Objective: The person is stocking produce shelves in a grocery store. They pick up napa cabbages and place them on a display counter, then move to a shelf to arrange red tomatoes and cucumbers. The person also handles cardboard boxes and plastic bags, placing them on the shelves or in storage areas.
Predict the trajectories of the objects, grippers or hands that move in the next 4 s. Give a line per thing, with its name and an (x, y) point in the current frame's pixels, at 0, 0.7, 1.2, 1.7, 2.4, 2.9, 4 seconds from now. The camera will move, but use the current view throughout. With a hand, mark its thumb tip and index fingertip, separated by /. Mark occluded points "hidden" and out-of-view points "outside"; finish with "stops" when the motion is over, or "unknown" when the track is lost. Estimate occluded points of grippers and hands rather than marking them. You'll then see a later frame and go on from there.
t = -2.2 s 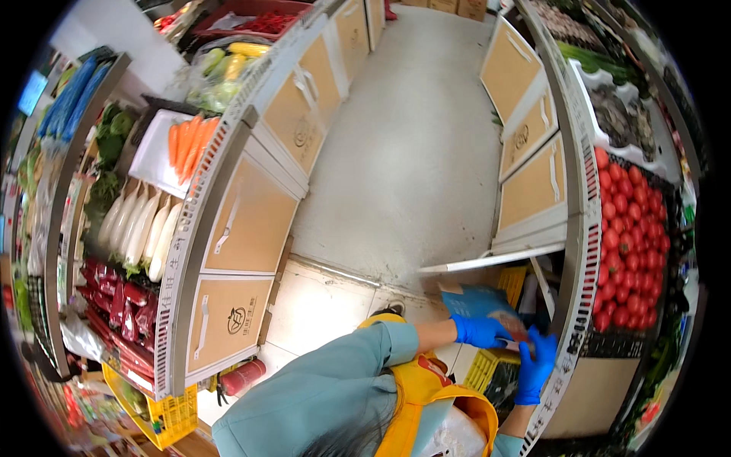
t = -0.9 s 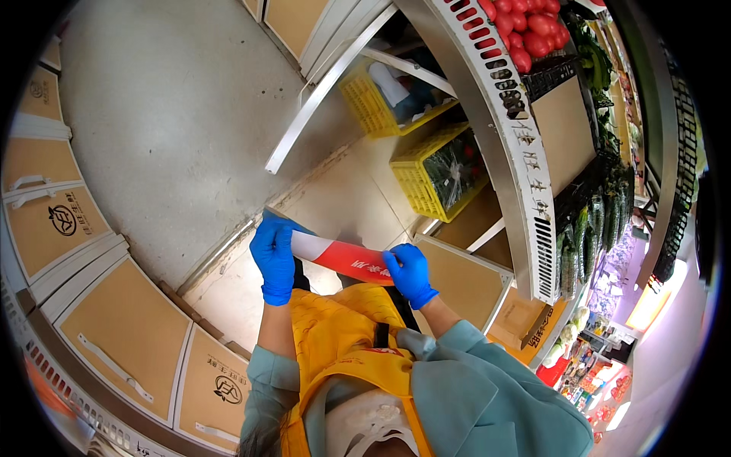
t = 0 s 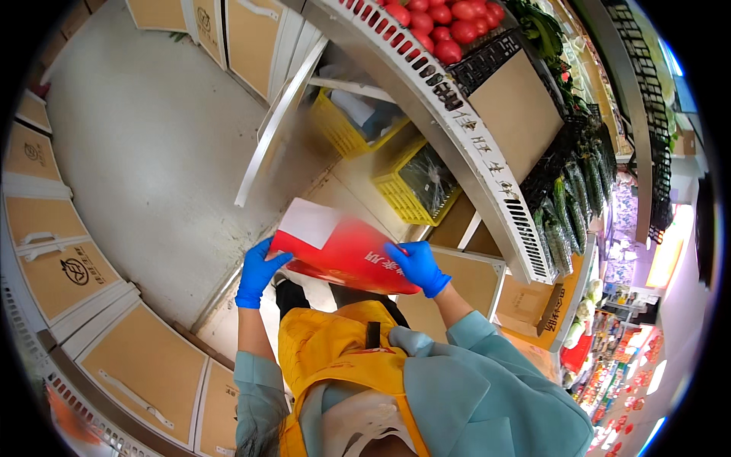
red and blue printed cardboard sheet: (340, 249) (330, 257) (316, 208) (286, 206) (309, 208) (302, 216) (313, 202)
stack of blue, red and white packaging sheets: (363, 114) (363, 114) (363, 114) (371, 106) (373, 99) (363, 108) (368, 111)
left hand: (288, 255)/(284, 240) (287, 255)/(280, 258) (285, 231)/(281, 232) (274, 224)/(271, 225) (297, 227)/(293, 228) (288, 240)/(285, 242) (301, 229)/(299, 233)
right hand: (386, 249)/(397, 264) (411, 248)/(415, 232) (381, 167)/(380, 166) (360, 134)/(362, 127) (401, 121)/(401, 123) (357, 136)/(359, 135) (365, 130)/(366, 128)

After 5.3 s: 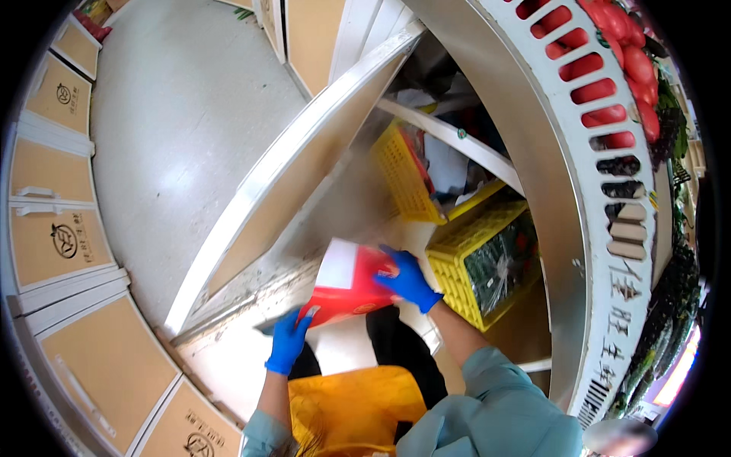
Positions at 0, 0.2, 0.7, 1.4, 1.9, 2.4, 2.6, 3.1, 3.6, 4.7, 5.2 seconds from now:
red and blue printed cardboard sheet: (346, 288) (367, 301) (324, 290) hidden hidden hidden hidden (128, 372) (53, 339) (679, 235) hidden
left hand: (307, 321)/(305, 318) (295, 335)/(294, 321) (167, 379)/(172, 345) unknown
right hand: (383, 270)/(391, 249) (408, 279)/(411, 274) (522, 412)/(543, 378) outside/(502, 437) unknown

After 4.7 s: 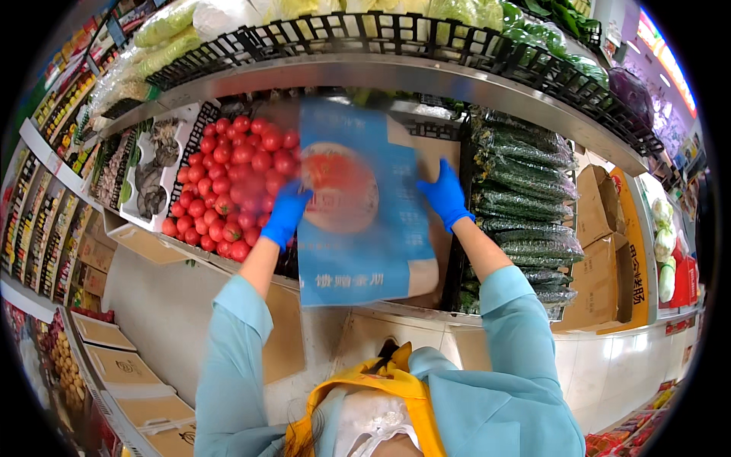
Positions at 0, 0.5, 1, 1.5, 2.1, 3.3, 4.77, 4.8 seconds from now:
red and blue printed cardboard sheet: (363, 203) (361, 150) (407, 186) (375, 175) (397, 152) (386, 214) (386, 208) (388, 207)
left hand: (313, 190)/(313, 180) (296, 110)/(307, 76) (316, 214)/(323, 208) (305, 141)/(325, 136) (276, 147)/(246, 126) (305, 256)/(302, 250) (256, 330)/(254, 320) (253, 333)/(251, 322)
right hand: (417, 179)/(429, 157) (390, 113)/(398, 103) (461, 173)/(466, 175) (391, 146)/(376, 111) (457, 132)/(462, 126) (429, 210)/(430, 194) stops

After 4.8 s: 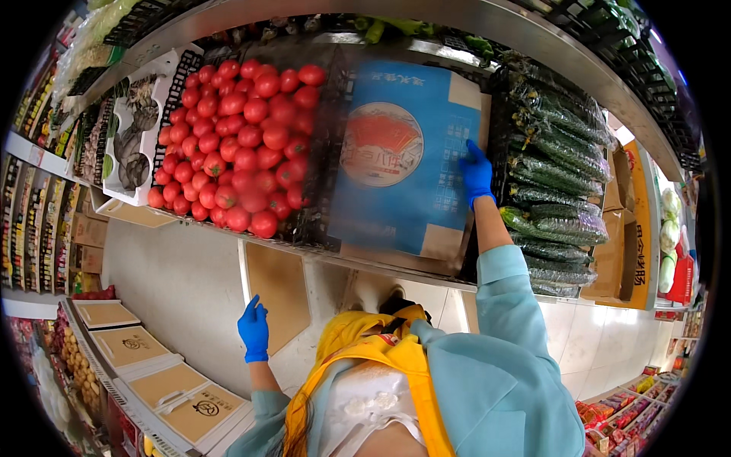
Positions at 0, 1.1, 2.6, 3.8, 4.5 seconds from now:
tan cabinet door with white frame: (276, 295) (272, 293) (304, 309) (304, 309) (327, 290)
tan cabinet door with white frame: (469, 308) (469, 308) (469, 308) (469, 308) (509, 342)
left hand: (260, 307)/(256, 295) (259, 316)/(255, 313) (387, 206)/(387, 168) (256, 244)/(231, 233) (318, 276)/(297, 267)
right hand: (452, 165)/(458, 145) (445, 195)/(446, 172) (437, 233)/(460, 203) (461, 342)/(469, 331) (510, 367)/(531, 361)

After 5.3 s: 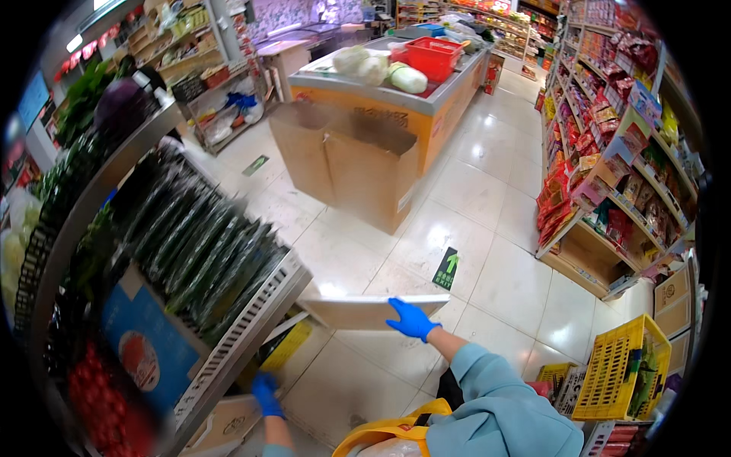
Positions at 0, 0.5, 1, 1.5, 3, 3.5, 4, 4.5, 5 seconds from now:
napa cabbage with green band: (407, 78) (407, 78) (407, 78) (406, 83) outside (139, 431) (106, 346) (112, 340) (115, 337)
tan cabinet door with white frame: (223, 425) outside outside outside outside outside hidden hidden hidden
left hand: (258, 375)/(258, 371) (365, 275)/(355, 270) (400, 119)/(393, 121) (407, 88)/(401, 93) outside (155, 445)/(156, 418) (99, 360)/(110, 350) (112, 351)/(123, 338) (112, 341)/(129, 331)
right hand: (390, 320)/(393, 299) (476, 243)/(472, 241) (454, 126)/(448, 128) (414, 85)/(410, 92) (258, 411)/(259, 436) (190, 389)/(190, 394) (116, 325)/(116, 333) (127, 329)/(136, 325) (129, 331)/(135, 331)

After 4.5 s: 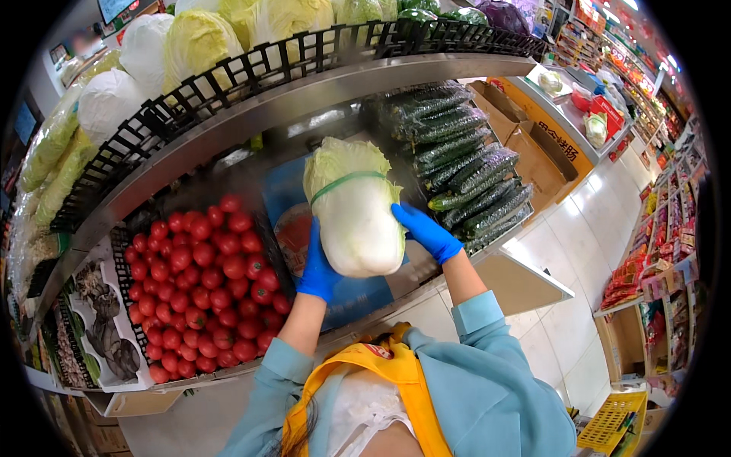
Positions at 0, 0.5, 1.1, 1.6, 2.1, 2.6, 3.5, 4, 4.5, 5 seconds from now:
napa cabbage with green band: (355, 208) (369, 207) (358, 216) (359, 225) (362, 233) (364, 210) (339, 214) (363, 203) (358, 211) (380, 212)
left hand: (318, 219)/(344, 210) (333, 208)/(357, 206) (310, 228)/(336, 217) (313, 237)/(337, 227) (317, 240)/(343, 230) (321, 227)/(351, 221) (309, 230)/(335, 220) (310, 224)/(326, 222) (327, 224)/(348, 218) (354, 215)/(365, 214)
right hand: (395, 205)/(383, 205) (400, 209)/(382, 210) (399, 212)/(377, 214) (400, 237)/(389, 220) (399, 241)/(410, 217) (403, 208)/(381, 209) (379, 210)/(373, 206) (394, 220)/(382, 212) (402, 222)/(383, 223) (413, 219)/(395, 225)

